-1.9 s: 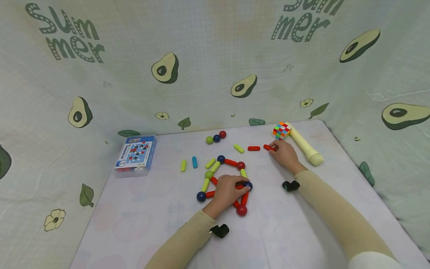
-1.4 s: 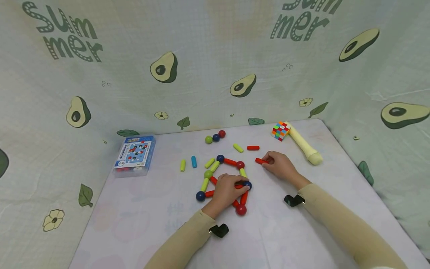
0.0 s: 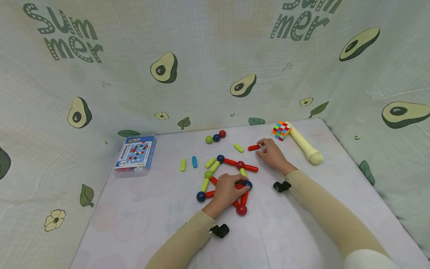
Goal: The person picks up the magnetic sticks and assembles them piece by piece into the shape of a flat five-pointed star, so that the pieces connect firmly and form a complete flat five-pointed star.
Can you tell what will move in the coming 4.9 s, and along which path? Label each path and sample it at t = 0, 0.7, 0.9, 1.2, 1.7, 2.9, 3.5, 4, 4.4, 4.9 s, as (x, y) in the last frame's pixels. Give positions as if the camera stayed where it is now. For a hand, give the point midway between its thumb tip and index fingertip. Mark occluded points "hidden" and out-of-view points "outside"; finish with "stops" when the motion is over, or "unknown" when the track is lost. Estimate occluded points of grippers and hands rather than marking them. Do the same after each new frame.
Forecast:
red magnetic stick: (254, 147) (257, 153) (259, 156) (259, 166) (258, 181) stops
right hand: (259, 149) (261, 155) (263, 158) (266, 169) (264, 181) (260, 166) (241, 144) (230, 135) (223, 133) (227, 135)

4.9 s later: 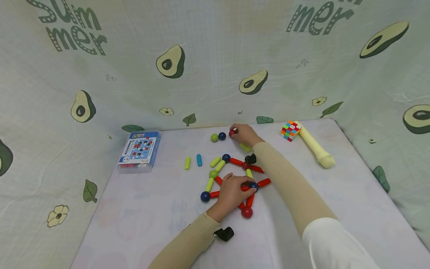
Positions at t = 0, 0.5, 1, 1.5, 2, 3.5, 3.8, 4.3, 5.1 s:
red magnetic ball: (232, 133) (249, 138) (261, 149) (270, 165) (271, 172) stops
right hand: (233, 133) (250, 138) (262, 151) (272, 167) (273, 174) (272, 177) (272, 175) (271, 176) (267, 176)

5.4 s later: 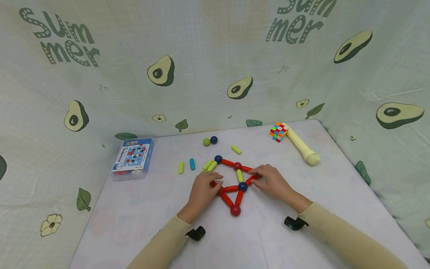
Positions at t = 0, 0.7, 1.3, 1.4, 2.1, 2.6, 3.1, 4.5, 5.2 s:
magnetic stick and ball star frame: (226, 182) (229, 182) (243, 181) (245, 181) (247, 180) (247, 180) (248, 180) (255, 177) (256, 177)
red magnetic stick: (247, 169) (249, 168) (257, 163) (259, 163) (261, 162) (261, 162) (261, 162) (260, 155) (261, 155)
red magnetic stick: (250, 180) (258, 176) (264, 172) (265, 171) (270, 170) (270, 170) (270, 170) (269, 160) (270, 161)
red magnetic ball: (260, 172) (260, 171) (268, 163) (270, 162) (272, 161) (272, 161) (272, 161) (269, 152) (269, 152)
lime green magnetic stick: (208, 165) (208, 165) (208, 165) (208, 165) (208, 165) (208, 165) (208, 164) (221, 182) (225, 183)
left hand: (224, 182) (208, 178) (222, 184) (224, 184) (220, 181) (207, 171) (206, 166) (220, 184) (222, 184)
right hand: (252, 180) (248, 189) (263, 182) (265, 181) (255, 180) (233, 181) (225, 184) (235, 187) (235, 187)

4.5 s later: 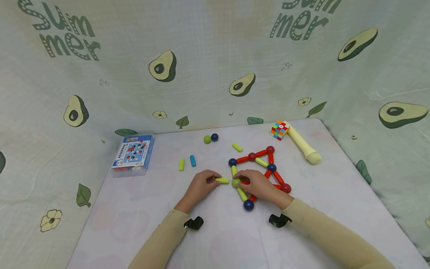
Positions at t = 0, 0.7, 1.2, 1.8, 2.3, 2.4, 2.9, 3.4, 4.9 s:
light blue magnetic stick: (193, 161) (193, 161) (193, 161) (193, 161) (193, 161) (194, 160) (203, 164) (215, 166) (224, 167)
left hand: (221, 182) (223, 182) (223, 181) (220, 172) (200, 159) (197, 159) (205, 165) (216, 167) (222, 169)

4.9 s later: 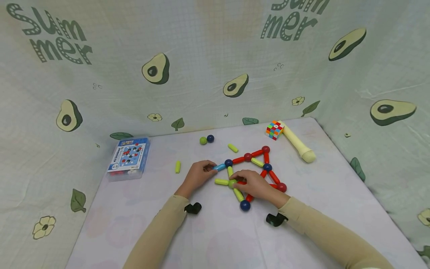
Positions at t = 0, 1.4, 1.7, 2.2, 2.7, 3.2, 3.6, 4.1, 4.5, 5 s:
lime green magnetic ball: (203, 140) (203, 140) (203, 141) (204, 152) (206, 166) (209, 172) (210, 173) (211, 175) stops
left hand: (217, 169) (203, 138) (204, 140) (205, 152) (207, 167) (210, 172) (210, 172) (211, 175) stops

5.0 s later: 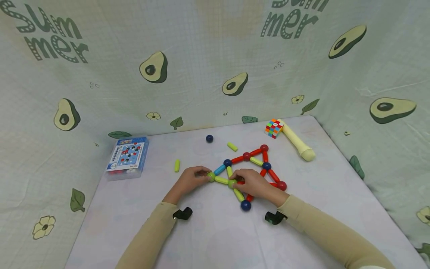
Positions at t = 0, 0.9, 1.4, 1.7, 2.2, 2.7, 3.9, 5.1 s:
magnetic stick and ball star frame: (249, 174) (246, 174) (246, 173) (246, 173) (241, 177) (233, 177) (233, 175) (239, 174)
red magnetic stick: (255, 152) (253, 153) (253, 153) (253, 153) (243, 156) (229, 155) stops
red magnetic stick: (265, 157) (263, 157) (263, 156) (263, 156) (253, 157) (240, 155) (235, 153) (237, 152)
red magnetic ball: (264, 148) (262, 148) (261, 149) (262, 148) (250, 150) (234, 148) (228, 146) (229, 147)
lime green magnetic stick: (222, 180) (221, 182) (221, 182) (221, 182) (220, 194) (219, 200) (223, 200) (232, 200)
light blue magnetic stick: (220, 170) (218, 172) (219, 172) (219, 173) (215, 184) (210, 191) (213, 193) (221, 194)
lime green magnetic ball: (211, 177) (210, 179) (209, 180) (210, 181) (208, 194) (206, 203) (212, 206) (222, 208)
lime green magnetic stick: (232, 146) (232, 146) (232, 146) (232, 146) (232, 146) (228, 147) (221, 145) (221, 145)
left hand: (212, 177) (213, 176) (222, 166) (227, 165) (221, 175) (214, 180) stops
right hand: (232, 186) (240, 180) (259, 166) (264, 166) (259, 167) (247, 163) (241, 166) (221, 184)

